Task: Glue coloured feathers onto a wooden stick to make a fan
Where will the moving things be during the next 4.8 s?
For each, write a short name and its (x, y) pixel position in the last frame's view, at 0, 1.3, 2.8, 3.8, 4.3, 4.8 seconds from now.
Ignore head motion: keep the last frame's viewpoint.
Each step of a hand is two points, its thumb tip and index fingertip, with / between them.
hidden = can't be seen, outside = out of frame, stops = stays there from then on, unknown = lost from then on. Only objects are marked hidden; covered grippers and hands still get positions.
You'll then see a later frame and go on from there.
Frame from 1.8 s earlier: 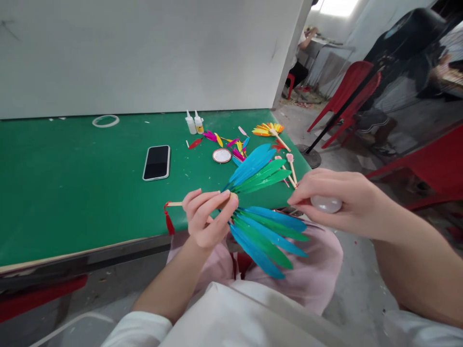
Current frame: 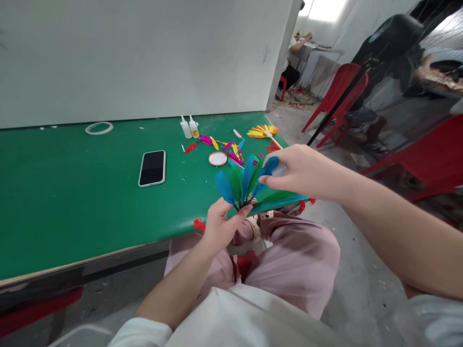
blue and green feather fan on a wooden stick: (247, 197) (250, 198) (249, 196) (243, 212) (244, 214) (247, 218)
left hand: (249, 207)/(252, 200) (253, 209)/(253, 203) (253, 204)/(253, 200) (228, 211)/(234, 200) (230, 213)/(235, 203) (234, 216)/(239, 205)
right hand: (261, 179)/(268, 179) (261, 187)/(264, 186) (255, 184)/(261, 181) (280, 213)/(265, 221) (270, 219)/(258, 224) (264, 219)/(258, 227)

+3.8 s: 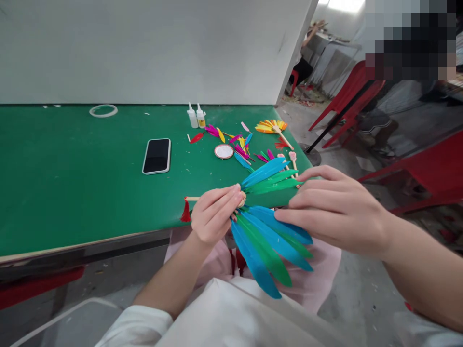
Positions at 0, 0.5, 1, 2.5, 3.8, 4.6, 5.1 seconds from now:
blue and green feather fan on a wooden stick: (255, 208) (256, 210) (259, 214) (240, 182) (258, 194) stops
white glue bottle with yellow label: hidden hidden hidden (348, 185) (283, 163) (283, 165) hidden
left hand: (237, 205)/(247, 195) (238, 208)/(247, 198) (243, 211)/(251, 200) (244, 189)/(243, 188) (260, 200)/(261, 198) (260, 202)/(262, 198) (262, 205)/(265, 199)
right hand: (297, 213)/(279, 219) (286, 218)/(272, 222) (279, 218)/(271, 225) (308, 197)/(303, 180) (263, 175)/(275, 177) stops

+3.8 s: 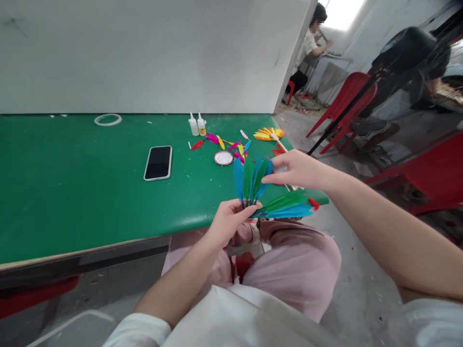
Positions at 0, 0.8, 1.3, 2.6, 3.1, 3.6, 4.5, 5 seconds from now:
blue and green feather fan on a wooden stick: (257, 200) (258, 201) (260, 202) (258, 203) (258, 203) (258, 203) (220, 181) (220, 179)
white glue bottle with yellow label: (279, 170) (280, 171) hidden hidden hidden hidden (296, 173) (277, 155)
left hand: (258, 206)/(259, 203) (259, 207)/(261, 203) (261, 210)/(263, 204) (262, 211)/(261, 207) (260, 210)/(261, 209) (260, 211)/(261, 207) (224, 182)/(223, 184) (225, 180)/(192, 170)
right hand: (261, 181)/(272, 183) (259, 184)/(274, 185) (260, 182)/(270, 184) (263, 195)/(269, 190) (260, 195)/(277, 190) (259, 189)/(273, 190) (300, 157)/(298, 150) (289, 143)/(283, 143)

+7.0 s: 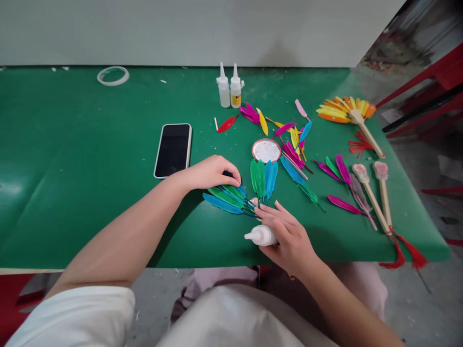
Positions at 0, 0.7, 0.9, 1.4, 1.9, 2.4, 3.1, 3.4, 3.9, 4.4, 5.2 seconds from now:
white glue bottle with yellow label: (263, 235) (262, 234) (277, 238) (276, 240) (269, 238) (266, 239) (272, 246) (269, 246) (268, 245) (280, 250) (269, 250)
left hand: (240, 184)/(240, 186) (241, 184)/(240, 186) (238, 175)/(241, 174) (227, 187)/(236, 164) (230, 189)/(239, 168) (230, 189)/(238, 171) (222, 190)/(233, 170) (224, 191)/(235, 171) (224, 191)/(235, 174) (219, 174)/(228, 162) (228, 191)/(238, 170)
right hand: (261, 236)/(257, 228) (261, 235)/(257, 226) (264, 238)/(265, 230) (265, 241)/(265, 229) (263, 239)/(261, 224) (261, 239)/(259, 223) (263, 245)/(264, 233) (262, 246)/(262, 230) (263, 244)/(262, 230) (269, 245)/(269, 238) (269, 248)/(264, 232)

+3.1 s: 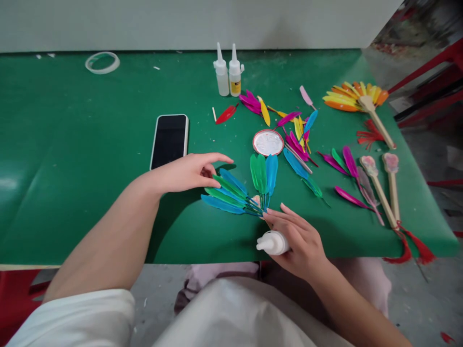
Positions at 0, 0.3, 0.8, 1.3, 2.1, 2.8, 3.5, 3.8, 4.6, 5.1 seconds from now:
white glue bottle with yellow label: (273, 243) (271, 243) (269, 242) (282, 248) (271, 247) (268, 248) (272, 253) (267, 248) (283, 249) (269, 243)
left hand: (221, 185)/(233, 164) (223, 186)/(234, 165) (223, 185)/(235, 168) (218, 168)/(228, 155) (228, 185)/(238, 164) (229, 187)/(239, 167) (229, 188)/(240, 168) (230, 188)/(240, 167) (230, 190)/(239, 167) (230, 182)/(237, 166)
right hand: (264, 242)/(266, 230) (263, 242)/(263, 226) (264, 241)/(263, 227) (270, 242)/(271, 235) (270, 245)/(265, 229) (271, 248)/(265, 231) (271, 250)/(268, 237) (269, 245)/(269, 235) (277, 242)/(278, 237) (268, 241)/(268, 232)

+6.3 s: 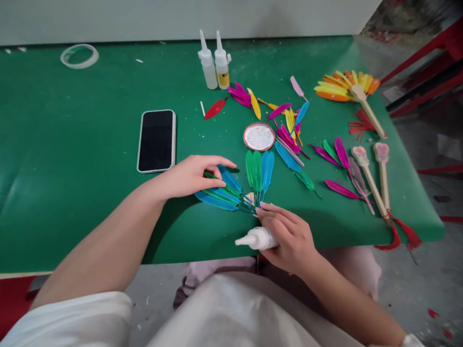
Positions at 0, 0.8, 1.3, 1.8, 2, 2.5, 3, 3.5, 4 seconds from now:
left hand: (226, 184)/(236, 168) (224, 185)/(236, 169) (218, 163)/(221, 152) (217, 183)/(228, 162) (223, 175)/(229, 157) (229, 181)/(235, 168) (229, 181)/(233, 176) (230, 184)/(230, 186) (230, 185)/(230, 188)

